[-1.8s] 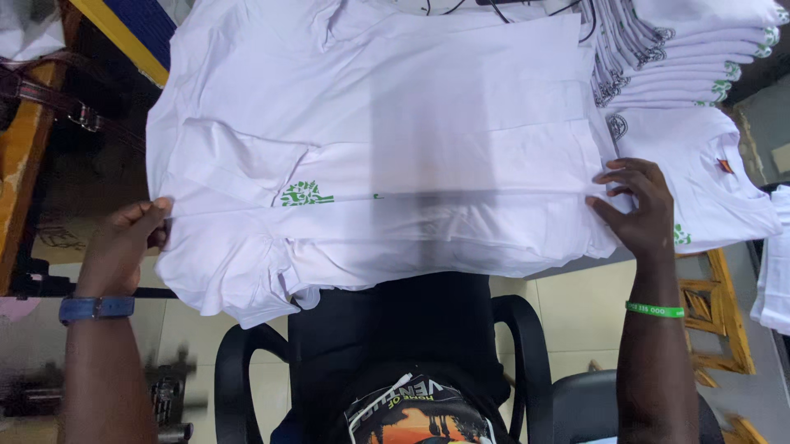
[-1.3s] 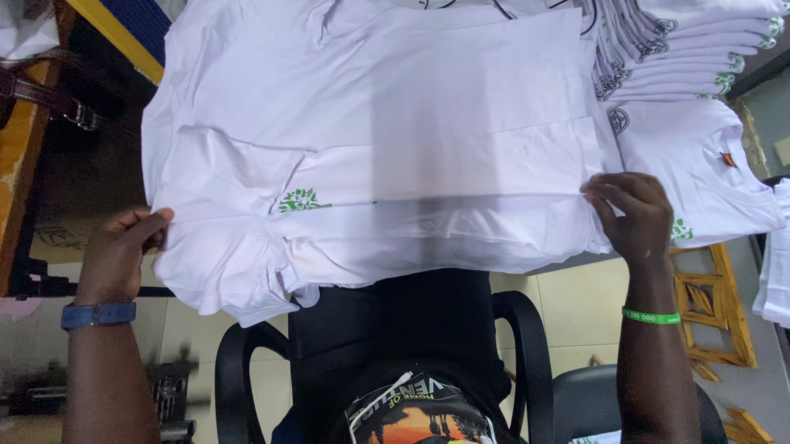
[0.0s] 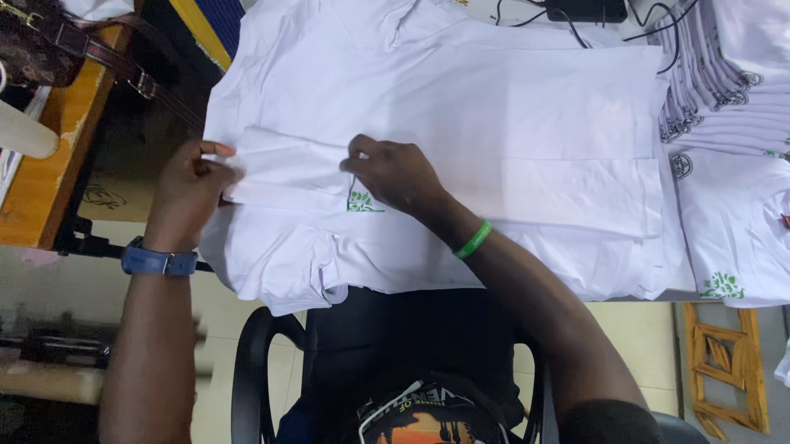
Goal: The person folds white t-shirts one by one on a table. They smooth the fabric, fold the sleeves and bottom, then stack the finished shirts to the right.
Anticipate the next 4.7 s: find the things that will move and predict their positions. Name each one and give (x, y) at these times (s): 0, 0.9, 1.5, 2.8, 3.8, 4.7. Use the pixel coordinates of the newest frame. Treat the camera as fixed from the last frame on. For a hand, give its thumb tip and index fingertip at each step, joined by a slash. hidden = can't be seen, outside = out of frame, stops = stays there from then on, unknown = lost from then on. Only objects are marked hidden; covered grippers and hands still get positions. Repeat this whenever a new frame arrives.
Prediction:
white t-shirt with green print: (438, 136) (442, 130) (456, 129) (452, 156) (435, 166) (443, 159)
left hand: (231, 175)/(230, 157) (271, 88)/(258, 64) (299, 12)/(297, 8) (297, 102)/(277, 73) (293, 95)/(288, 97) (285, 81)/(279, 86)
right hand: (360, 170)/(351, 169) (464, 106)/(457, 88) (635, 65)/(626, 48) (608, 141)/(592, 128) (362, 146)/(352, 111) (365, 125)/(375, 111)

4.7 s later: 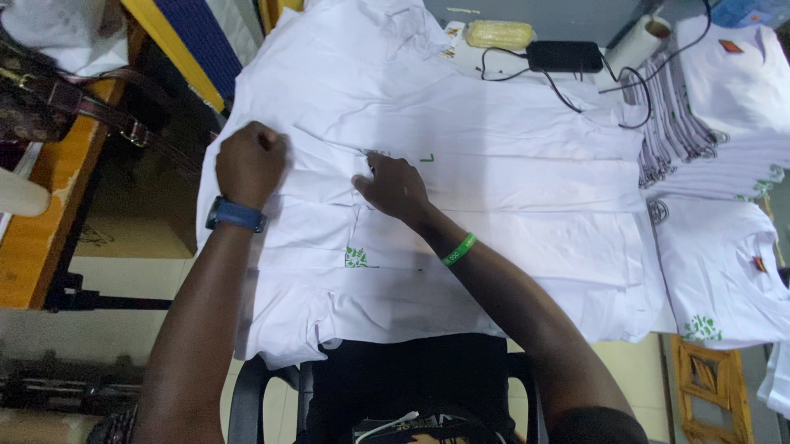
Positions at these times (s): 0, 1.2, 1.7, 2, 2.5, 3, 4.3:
left hand: (277, 138)/(271, 142) (233, 133)/(234, 116) (253, 122)/(253, 118) (237, 126)/(246, 102) (239, 122)/(242, 117) (288, 127)/(293, 107) (499, 278)/(499, 274)
right hand: (356, 179)/(366, 162) (360, 173)/(358, 166) (583, 156)/(577, 151) (629, 163)/(633, 143) (630, 156)/(637, 158) (620, 174)/(652, 188) (628, 283)/(625, 267)

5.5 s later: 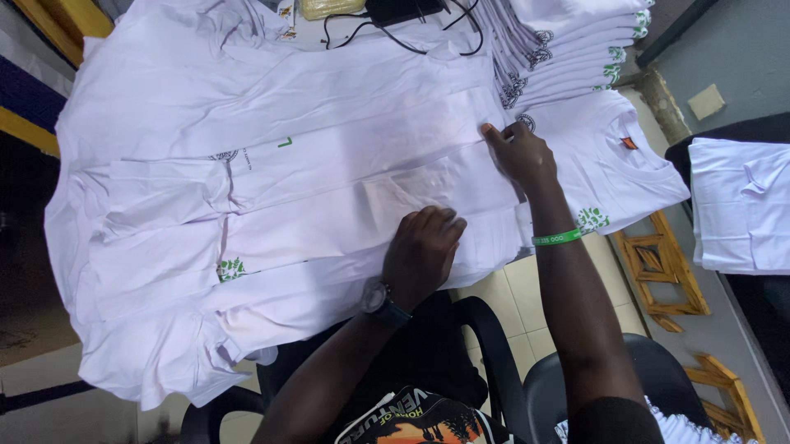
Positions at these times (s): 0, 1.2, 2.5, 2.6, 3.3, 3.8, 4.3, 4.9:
white t-shirt with green print: (315, 197) (310, 198) (243, 219) (243, 216) (240, 217) (250, 212) stops
left hand: (454, 243)/(464, 224) (407, 259)/(390, 230) (258, 260)/(254, 260) (255, 264)/(248, 262) (254, 272)/(240, 266) (396, 249)/(390, 234) (393, 248)/(396, 237) (386, 240)/(381, 241)
right hand: (485, 127)/(505, 140) (488, 117)/(503, 114) (242, 166)/(243, 164) (252, 147)/(251, 143) (241, 147)/(245, 144) (329, 120)/(342, 118) (350, 122)/(349, 117) (357, 124)/(366, 129)

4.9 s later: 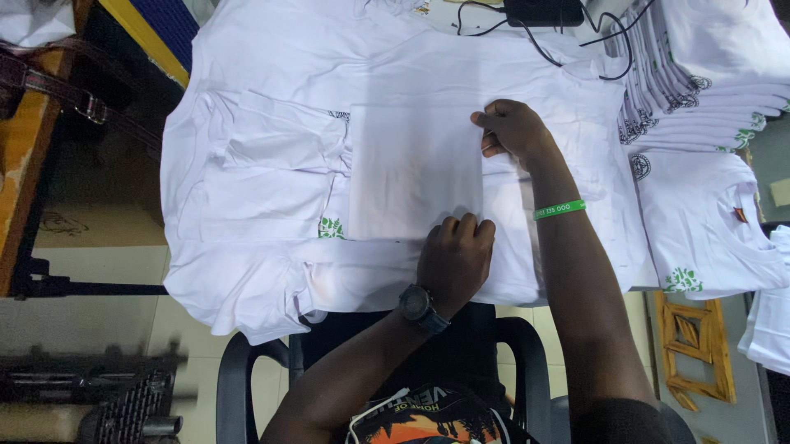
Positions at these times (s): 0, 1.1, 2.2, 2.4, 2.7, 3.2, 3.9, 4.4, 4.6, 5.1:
white t-shirt with green print: (355, 173) (328, 147) (310, 172) (316, 172) (317, 165) (393, 60) (415, 148) (407, 148) stops
left hand: (484, 239)/(482, 239) (306, 191)/(288, 181) (248, 213)/(216, 211) (258, 210)/(227, 209) (258, 204)/(233, 213) (320, 115)/(327, 103) (370, 127)/(365, 106) (386, 114)/(369, 85) (404, 118)/(395, 99) (355, 122)/(329, 104)
right hand: (474, 116)/(478, 122) (323, 5)/(330, 14) (255, 95)/(265, 83) (272, 103)/(272, 86) (292, 99)/(285, 80) (492, 53)/(480, 40) (455, 113)/(464, 79) (407, 104)/(422, 69) (397, 121)/(394, 88) (441, 109)/(459, 78)

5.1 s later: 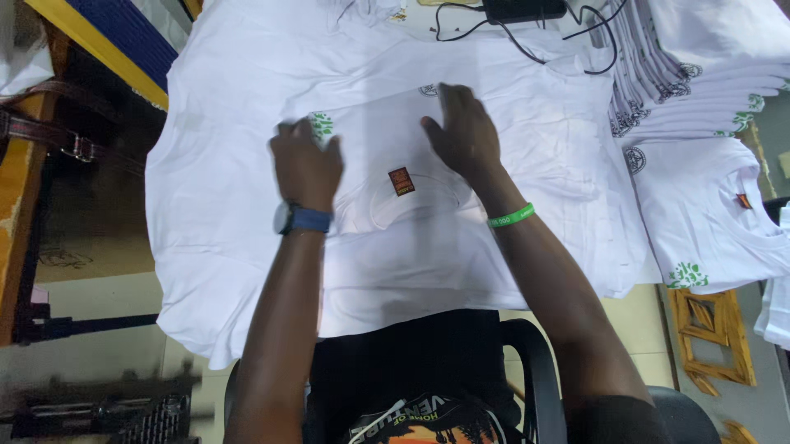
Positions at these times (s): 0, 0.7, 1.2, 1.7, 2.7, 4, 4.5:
white t-shirt with green print: (389, 160) (389, 157) (397, 168) (504, 188) (734, 208) (740, 200) (717, 204)
left hand: (336, 140)/(308, 125) (354, 161)/(325, 171) (343, 167)/(335, 170) (457, 156)/(446, 142) (691, 151)/(723, 123) (686, 154)/(701, 134) (674, 215)/(686, 175)
right hand: (422, 119)/(439, 86) (436, 144)/(453, 137) (448, 168)/(456, 162) (549, 214)/(563, 212) (729, 251)/(734, 264) (760, 244)/outside (722, 175)/(760, 171)

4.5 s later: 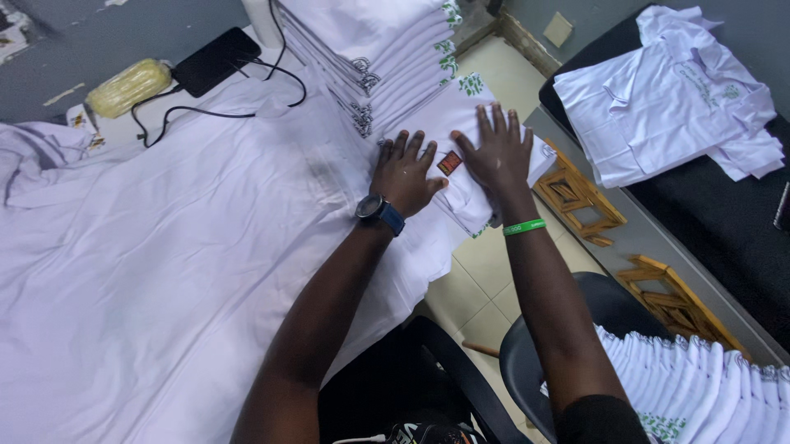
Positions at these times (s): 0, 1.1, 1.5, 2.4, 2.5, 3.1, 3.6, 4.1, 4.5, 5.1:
white t-shirt with green print: (216, 259) (216, 259) (212, 288) (213, 284) (215, 280) (219, 283) (200, 259) (198, 237) (199, 249) (197, 245)
left hand: (447, 181)/(434, 143) outside/(133, 435) outside outside outside outside outside outside outside outside
right hand: (453, 132)/(479, 108) (330, 336)/(309, 290) (358, 343)/(339, 341) (414, 324)/(395, 300) (445, 290)/(405, 284) (445, 301)/(433, 297) (409, 239)/(412, 243) (365, 192)/(382, 198) (388, 215)/(391, 212) (407, 252)/(399, 207)

